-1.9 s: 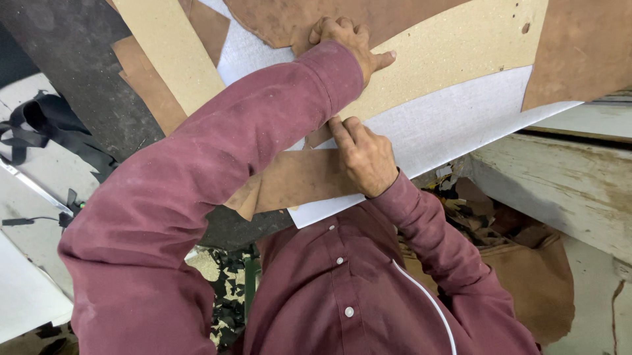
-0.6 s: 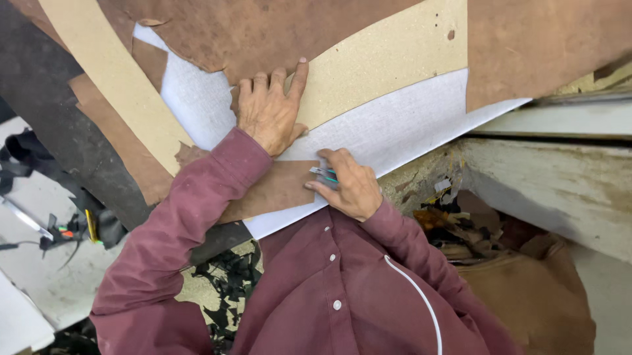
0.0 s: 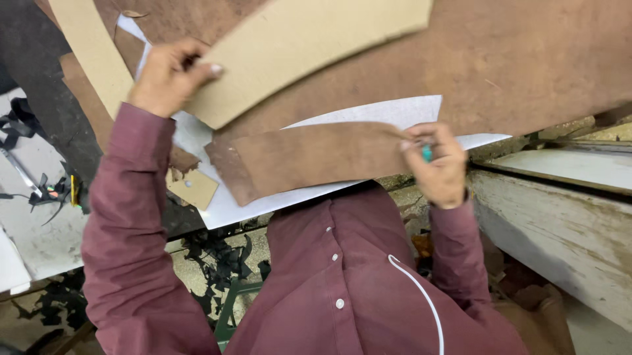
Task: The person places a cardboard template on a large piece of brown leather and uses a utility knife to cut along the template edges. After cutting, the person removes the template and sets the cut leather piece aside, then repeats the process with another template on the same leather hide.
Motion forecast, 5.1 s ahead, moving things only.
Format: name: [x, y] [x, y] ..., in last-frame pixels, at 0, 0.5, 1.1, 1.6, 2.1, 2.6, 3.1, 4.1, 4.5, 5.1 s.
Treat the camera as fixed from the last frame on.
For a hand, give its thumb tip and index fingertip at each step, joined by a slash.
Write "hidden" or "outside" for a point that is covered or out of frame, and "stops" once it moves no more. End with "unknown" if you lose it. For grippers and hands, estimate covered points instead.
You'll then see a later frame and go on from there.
teal-handled utility knife: [426, 152] [590, 194] [504, 105] [362, 169] [471, 118] [482, 113] [433, 84] [410, 93] [471, 195] outside
wide curved cardboard template: [311, 39] outside stops
curved brown leather piece with pale spots: [311, 158] [453, 155] [551, 112] [388, 124] [389, 120] [385, 129] [317, 111] [322, 105] [349, 182] [69, 75]
curved plain brown leather piece: [336, 84] [336, 84] [336, 84] [307, 109] [301, 108] [301, 108] hidden hidden hidden hidden
left hand: [218, 69]/[215, 62] [280, 119]/[261, 86] [263, 108]/[245, 89] [233, 154]/[212, 137] [317, 159]/[304, 141] [305, 170]/[294, 155] [234, 161]/[218, 148] [236, 150]/[216, 120] [261, 171]/[245, 134] [129, 176]/[111, 156]
right hand: [406, 144]/[409, 138] [577, 170]/[597, 162] [508, 82]/[520, 71] [352, 157]/[364, 131] [452, 108]/[482, 104] [459, 108]/[478, 109] [415, 82]/[425, 82] [393, 87]/[406, 83] [431, 170]/[446, 145] outside

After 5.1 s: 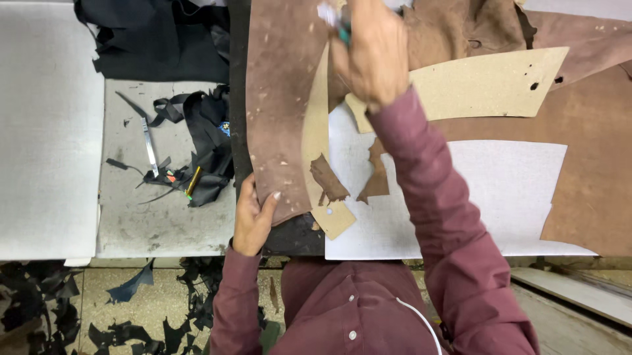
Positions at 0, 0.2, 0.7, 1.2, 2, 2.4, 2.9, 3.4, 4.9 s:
teal-handled utility knife: [344, 33] [379, 197] [413, 280] [443, 249] [461, 348] [477, 354] [442, 334] [478, 327] hidden
wide curved cardboard template: [464, 87] [464, 87] [464, 87] [436, 76] [416, 272] [414, 280] [471, 317] stops
large brown leather hide: [578, 104] [578, 104] [578, 104] [578, 104] [578, 104] [578, 104] [578, 104] [578, 104] [514, 190]
curved brown leather piece with pale spots: [281, 99] [276, 114] stops
left hand: [279, 191]/[269, 168] [264, 240]/[244, 218] [357, 282]/[351, 272] [380, 106]/[375, 59] [369, 271]/[365, 258] [330, 296]/[324, 288] [329, 319]/[323, 312] [333, 306]/[332, 305] [365, 212]/[363, 213]
right hand: [342, 32]/[343, 10] [358, 188]/[358, 175] [405, 270]/[396, 263] [436, 241]/[436, 243] [467, 334]/[460, 332] [482, 343]/[476, 339] [446, 326]/[441, 327] [476, 311]/[480, 310] unknown

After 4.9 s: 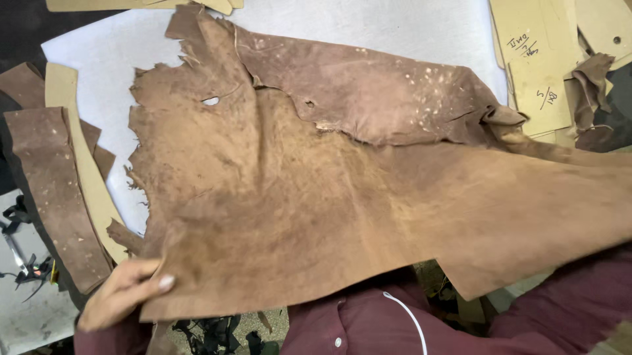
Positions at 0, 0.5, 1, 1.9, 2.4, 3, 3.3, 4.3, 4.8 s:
teal-handled utility knife: hidden hidden [629, 231] [562, 244] [552, 212] [442, 210] [439, 210] [436, 205] [502, 92]
large brown leather hide: [346, 182] [104, 59] [349, 127] [332, 141] [332, 125] [334, 118] stops
left hand: [164, 274]/[177, 270] [13, 159]/[21, 176] [218, 243]/[201, 248] [415, 176]/[369, 136] [359, 179]/[321, 147] [258, 221]/[208, 207] [296, 246]/[250, 218] [308, 178]/[264, 150] [304, 159]/[261, 135]

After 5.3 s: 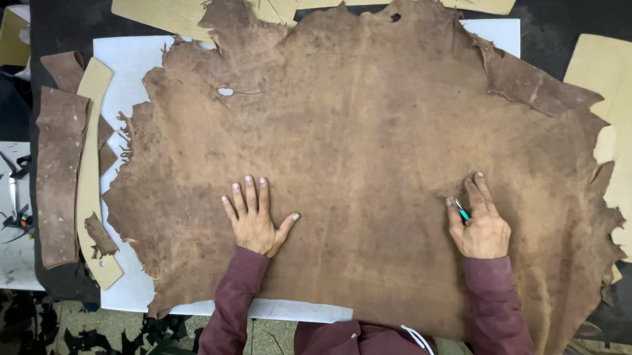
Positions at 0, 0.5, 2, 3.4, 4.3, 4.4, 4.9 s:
teal-handled utility knife: [463, 213] [348, 53] [287, 48] [330, 7] outside outside [447, 248]
large brown leather hide: [365, 168] [365, 168] [357, 191] [360, 184] [354, 175] stops
left hand: [296, 213]/[262, 178] [304, 163]/[268, 126] [308, 168]/[273, 133] [307, 168]/[273, 134] [307, 169]/[272, 133] [306, 168]/[272, 133] [305, 158]/[272, 125]
right hand: [450, 198]/[468, 178] [326, 54]/[338, 27] [277, 54]/[285, 27] [322, 33]/[317, 13] unknown

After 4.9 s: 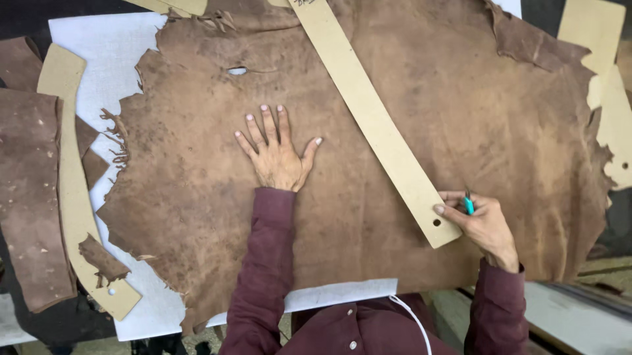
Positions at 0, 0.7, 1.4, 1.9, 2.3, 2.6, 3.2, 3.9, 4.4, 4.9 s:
teal-handled utility knife: [469, 205] [499, 321] [515, 232] [497, 224] [550, 266] [584, 272] [584, 231] [462, 290] [423, 286] [387, 273]
long narrow cardboard template: [367, 113] [424, 185] [384, 212] [364, 240] [345, 254] [337, 250] [335, 250] [368, 255] [367, 254] [358, 257]
large brown leather hide: [365, 143] [365, 143] [365, 143] [365, 143] [365, 143] [365, 143] [346, 174] [375, 205] stops
left hand: [318, 138]/[280, 106] [255, 273]/[207, 245] [228, 297]/[215, 287] [228, 294]/[206, 278] [211, 297]/[195, 281] [200, 289]/[182, 275] [195, 287]/[174, 270] [170, 307]/[166, 296] [174, 304]/[162, 294] [191, 293]/[182, 293]
right hand: [440, 208]/[440, 199] [468, 316]/[471, 305] [487, 240]/[484, 231] [479, 233]/[482, 223] [527, 250]/[534, 241] [574, 253]/[590, 250] [577, 214]/[595, 218] [446, 269]/[453, 260] [412, 268]/[420, 258] [376, 272]/[386, 239]

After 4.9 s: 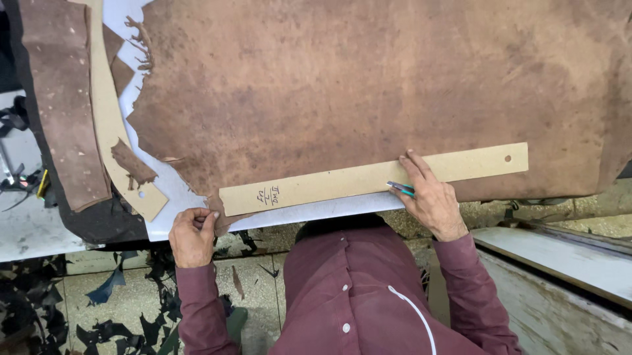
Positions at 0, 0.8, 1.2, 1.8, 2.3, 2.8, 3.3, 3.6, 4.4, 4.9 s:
teal-handled utility knife: [405, 190] [429, 162] [448, 142] [494, 124] [518, 148] [511, 146] [515, 143] [519, 148] [377, 199] [369, 204]
long narrow cardboard template: [375, 178] [387, 165] [398, 144] [398, 78] [511, 119] [507, 114] [505, 114] [502, 119] [385, 167] [373, 173]
large brown leather hide: [370, 74] [370, 74] [370, 74] [370, 74] [370, 74] [370, 74] [380, 66] [380, 73] [310, 129] [310, 129]
left hand: [214, 213]/[206, 213] [217, 201]/[191, 188] outside/[259, 271] [332, 191]/[291, 153] [271, 200]/[231, 175] [223, 169]/[208, 158] [233, 227]/[215, 215] [201, 227]/[199, 220] [233, 207]/[220, 195] [249, 225]/[240, 204]
right hand: [393, 190]/[404, 157] [417, 162]/[422, 158] [432, 140]/[437, 139] [471, 129]/[473, 124] [497, 135]/[502, 140] [488, 138]/[493, 134] [493, 134]/[498, 134] [499, 135]/[505, 141] [363, 181]/[369, 183] [356, 189]/[364, 193]

